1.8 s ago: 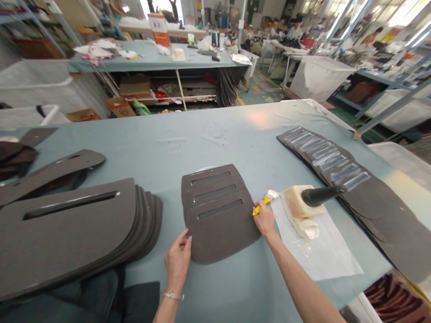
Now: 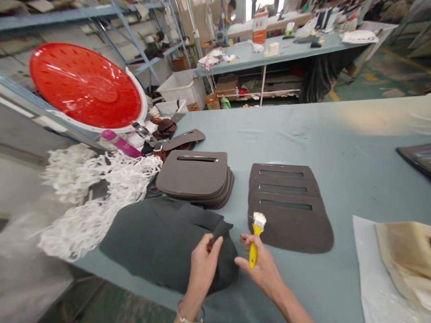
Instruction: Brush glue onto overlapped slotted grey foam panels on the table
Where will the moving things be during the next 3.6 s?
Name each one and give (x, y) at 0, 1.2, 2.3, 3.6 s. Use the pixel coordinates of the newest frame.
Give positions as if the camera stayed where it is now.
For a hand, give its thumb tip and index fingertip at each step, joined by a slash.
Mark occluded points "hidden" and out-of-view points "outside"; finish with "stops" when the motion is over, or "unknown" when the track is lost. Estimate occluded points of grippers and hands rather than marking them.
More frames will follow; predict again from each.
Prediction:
yellow-handled glue brush: (256, 238) (349, 236) (163, 144) (182, 176)
dark green fabric piece: (168, 242) (297, 236) (133, 195) (133, 195)
left hand: (220, 240)/(220, 241) (259, 233)/(254, 222) (172, 190)/(175, 181) (162, 179)/(166, 173)
right hand: (241, 254)/(248, 246) (332, 239)/(331, 236) (159, 146)/(162, 147) (178, 175)/(181, 174)

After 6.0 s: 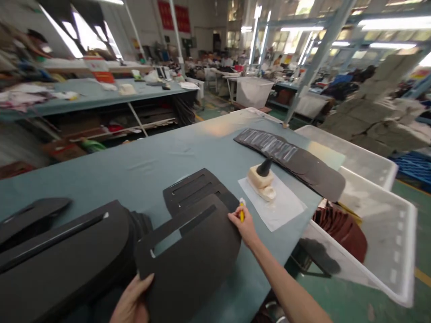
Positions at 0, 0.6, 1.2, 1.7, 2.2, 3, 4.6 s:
yellow-handled glue brush: (242, 211) (246, 198) (246, 196) (245, 195) (245, 196) (245, 196) (238, 202)
slotted grey foam panel: (192, 260) (218, 233) (220, 229) stops
left hand: (148, 274)/(150, 267) (194, 243)/(188, 244) (190, 242)/(185, 246) (191, 244)/(186, 246) (192, 243)/(186, 246) (191, 244)/(186, 246) outside
right hand: (229, 214)/(236, 214) (241, 205)/(241, 205) (241, 204)/(240, 204) (239, 203)/(240, 203) (240, 203)/(240, 203) (240, 203)/(240, 203) (232, 211)/(233, 210)

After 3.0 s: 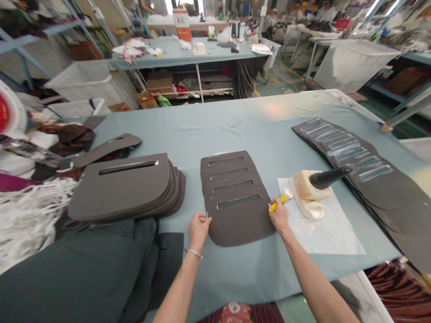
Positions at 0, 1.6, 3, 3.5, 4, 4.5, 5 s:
yellow-handled glue brush: (280, 200) (271, 204) (289, 214) (288, 213) (97, 176) (64, 158) (151, 154)
slotted grey foam panel: (240, 217) (241, 218) (238, 198) stops
dark green fabric piece: (71, 274) (42, 298) (240, 235) (247, 237) (263, 236) stops
left hand: (209, 218)/(205, 217) (97, 292)/(91, 291) (216, 236)/(207, 227) (209, 232)/(201, 225) (105, 209)/(102, 199) (100, 209)/(99, 200) (101, 209)/(102, 200)
right hand: (270, 205)/(271, 204) (260, 209)/(261, 209) (279, 225)/(275, 217) (272, 216)/(274, 214) (85, 179)/(97, 176) (58, 157)/(64, 157) (151, 153)/(157, 156)

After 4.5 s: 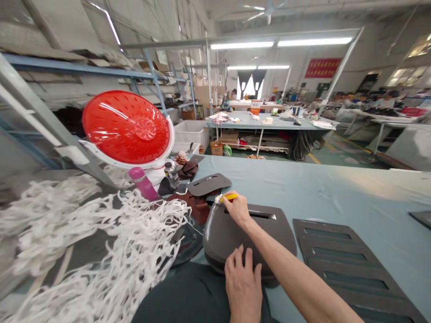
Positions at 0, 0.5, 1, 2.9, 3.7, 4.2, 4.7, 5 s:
yellow-handled glue brush: (228, 197) (301, 216) (245, 273) (311, 235) outside outside outside outside
slotted grey foam panel: (249, 235) (249, 235) (249, 235) (244, 233) outside outside outside outside
left hand: (255, 263)/(251, 249) (258, 263)/(252, 250) (215, 234)/(217, 226) (286, 228)/(279, 225) outside/(330, 308) outside outside outside
right hand: (227, 196)/(225, 196) (307, 217)/(304, 219) (241, 273)/(239, 266) (306, 238)/(298, 228) outside outside outside outside

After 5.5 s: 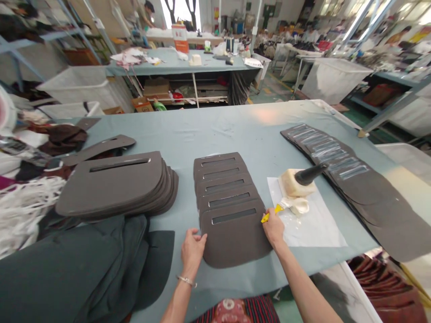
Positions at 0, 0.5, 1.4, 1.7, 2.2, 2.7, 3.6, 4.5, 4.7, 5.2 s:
yellow-handled glue brush: (275, 210) (275, 211) (274, 209) (273, 211) (278, 211) (201, 244) (273, 225) (332, 220) (323, 212) (314, 218)
slotted grey foam panel: (236, 233) (236, 233) (236, 234) (235, 234) (232, 214) stops
dark green fabric piece: (64, 272) (64, 272) (64, 272) (64, 272) (64, 272) (52, 316) (237, 265) (241, 259) (241, 259) (231, 244)
left hand: (204, 234)/(197, 231) (203, 235)/(197, 232) (203, 236)/(198, 233) (203, 236)/(199, 234) (132, 256)/(120, 251) (181, 266)/(183, 265) (209, 272)/(195, 255) unknown
right hand: (265, 214)/(267, 214) (267, 215)/(267, 214) (266, 214)/(265, 213) (265, 215)/(266, 213) (266, 217)/(267, 215) (194, 262)/(196, 256) (272, 240)/(264, 232) (327, 217)/(322, 214) (322, 211)/(318, 210) (316, 221)/(311, 218)

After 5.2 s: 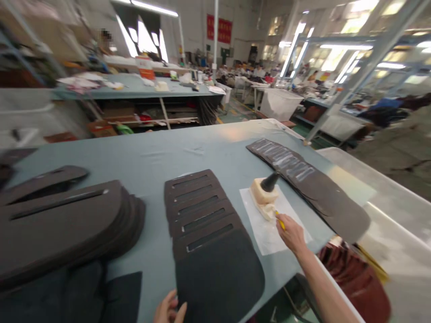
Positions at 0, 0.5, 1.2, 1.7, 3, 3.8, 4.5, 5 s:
yellow-handled glue brush: (279, 220) (180, 215) outside (105, 183) (12, 208) (100, 193) (74, 204) (99, 205)
dark green fabric piece: (201, 274) (179, 265) stops
slotted grey foam panel: (57, 229) (57, 229) (57, 229) (57, 229) (57, 229) (57, 229) (32, 231) (5, 222)

